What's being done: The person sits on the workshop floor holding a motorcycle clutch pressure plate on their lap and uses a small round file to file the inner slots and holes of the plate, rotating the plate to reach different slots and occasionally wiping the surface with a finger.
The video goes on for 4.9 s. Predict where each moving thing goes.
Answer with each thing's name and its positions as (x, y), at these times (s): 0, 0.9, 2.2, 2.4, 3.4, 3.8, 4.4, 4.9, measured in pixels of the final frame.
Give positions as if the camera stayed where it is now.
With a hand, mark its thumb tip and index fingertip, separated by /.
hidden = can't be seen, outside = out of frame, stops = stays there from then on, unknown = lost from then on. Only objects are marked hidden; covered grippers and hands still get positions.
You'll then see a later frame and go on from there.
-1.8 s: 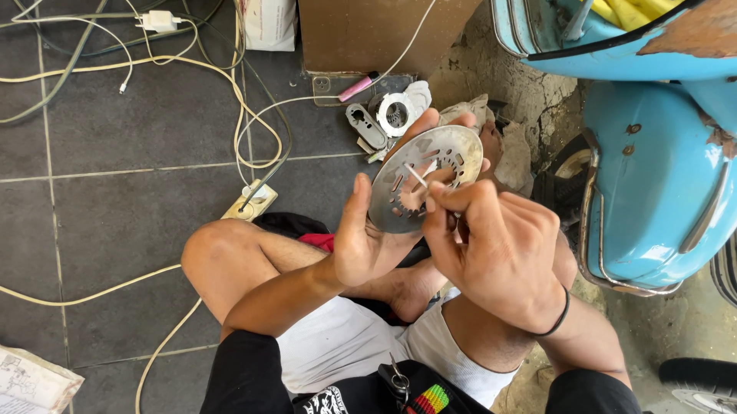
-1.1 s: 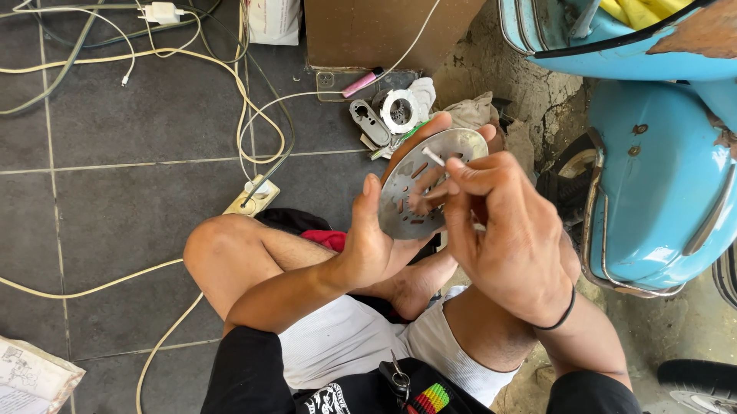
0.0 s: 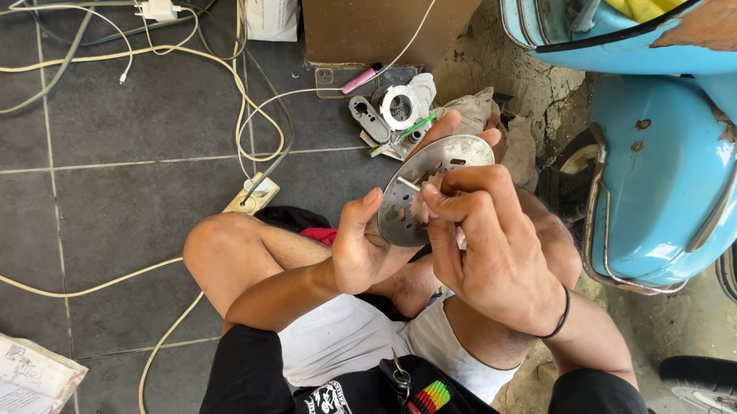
small thin metal file: (418, 189) (427, 181) (418, 191) (409, 200) (417, 195) (432, 178) (425, 185) (422, 183)
left hand: (375, 190)/(430, 217) (384, 193)/(444, 157) (375, 193)/(438, 201) (376, 192)/(440, 185) (377, 194)/(435, 206) (381, 195)/(446, 150) (377, 194)/(432, 211) (378, 193)/(441, 195)
right hand: (433, 202)/(437, 198) (436, 192)/(449, 206) (429, 201)/(440, 212) (424, 202)/(434, 213) (428, 198)/(441, 211) (438, 189)/(449, 202) (427, 193)/(442, 205) (432, 196)/(441, 200)

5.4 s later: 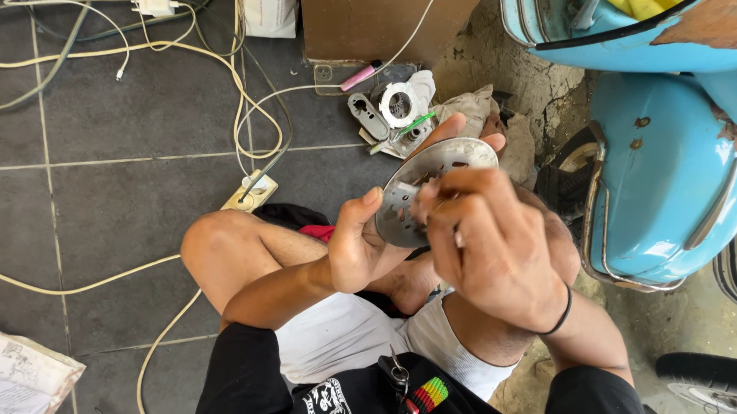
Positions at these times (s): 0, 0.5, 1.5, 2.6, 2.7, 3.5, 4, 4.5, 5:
small thin metal file: (416, 191) (413, 193) (506, 158) (437, 166) (440, 166) (437, 173) (434, 173) (413, 190) (407, 201)
left hand: (375, 191)/(438, 198) (374, 192)/(432, 205) (360, 168)/(447, 150) (377, 189)/(458, 165) (377, 190)/(456, 168) (381, 194)/(453, 168) (377, 195)/(436, 197) (375, 193)/(428, 211) (379, 196)/(432, 212)
right hand: (431, 195)/(442, 211) (426, 192)/(442, 212) (490, 146)/(506, 144) (449, 177)/(457, 170) (449, 179)/(457, 172) (442, 186)/(458, 196) (444, 187)/(452, 187) (428, 192)/(438, 201) (424, 198)/(434, 205)

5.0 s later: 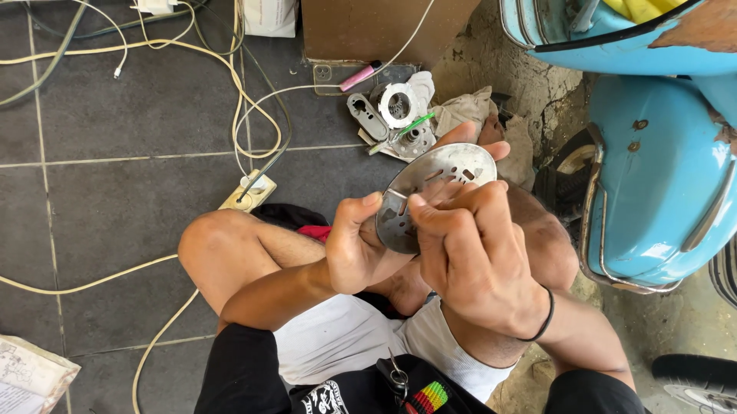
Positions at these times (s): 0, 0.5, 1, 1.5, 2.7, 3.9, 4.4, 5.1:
small thin metal file: (404, 198) (409, 193) (421, 175) (423, 171) (403, 190) (420, 173) (403, 186) (438, 211)
left hand: (376, 194)/(429, 210) (372, 197)/(431, 205) (369, 199)/(430, 202) (372, 201)/(441, 196) (374, 199)/(437, 208) (371, 199)/(445, 177) (371, 199)/(415, 221) (378, 198)/(430, 218)
right hand: (421, 195)/(431, 202) (423, 200)/(422, 194) (441, 196)/(432, 176) (444, 190)/(434, 171) (424, 199)/(415, 190) (429, 188)/(429, 191) (417, 196)/(418, 196) (418, 203)/(414, 201)

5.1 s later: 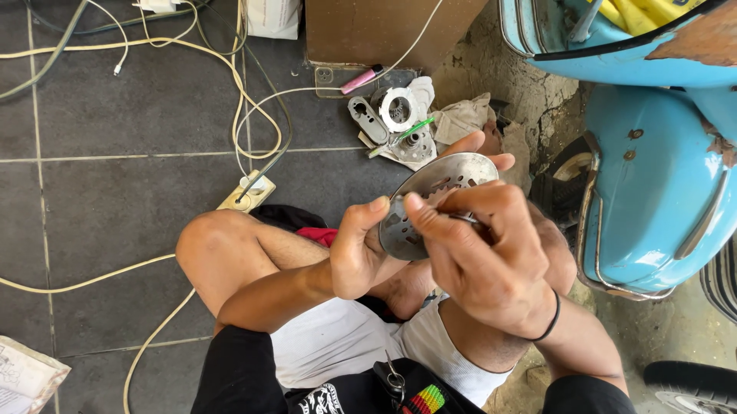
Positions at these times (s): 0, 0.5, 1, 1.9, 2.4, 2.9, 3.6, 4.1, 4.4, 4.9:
round slotted metal clutch plate: (438, 206) (439, 206) (435, 215) (413, 192) (395, 182) (386, 168) (397, 172) (408, 180) stops
small thin metal file: (443, 214) (445, 205) hidden hidden hidden hidden hidden hidden hidden (396, 165)
left hand: (383, 199)/(435, 221) (388, 192)/(450, 201) (355, 195)/(438, 206) (347, 166)/(447, 114) (326, 155)/(427, 99) (319, 152)/(409, 90) (340, 166)/(414, 111) (357, 178)/(432, 112) (351, 177)/(431, 108) (349, 189)/(425, 113)
right hand: (423, 206)/(420, 204) (429, 207)/(421, 199) (426, 220)/(414, 206) outside unknown

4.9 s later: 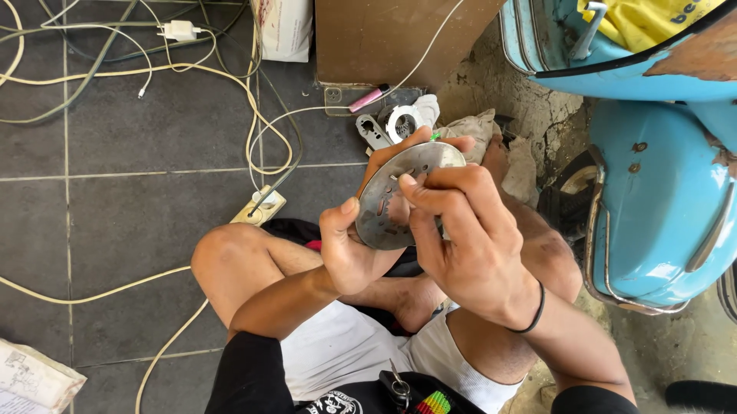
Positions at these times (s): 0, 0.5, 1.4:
round slotted metal clutch plate: (410, 194) (418, 186) (420, 182)
small thin metal file: (398, 179) (401, 175) (407, 163)
left hand: (354, 202)/(424, 132) (365, 206)/(419, 128) (364, 192)/(406, 136)

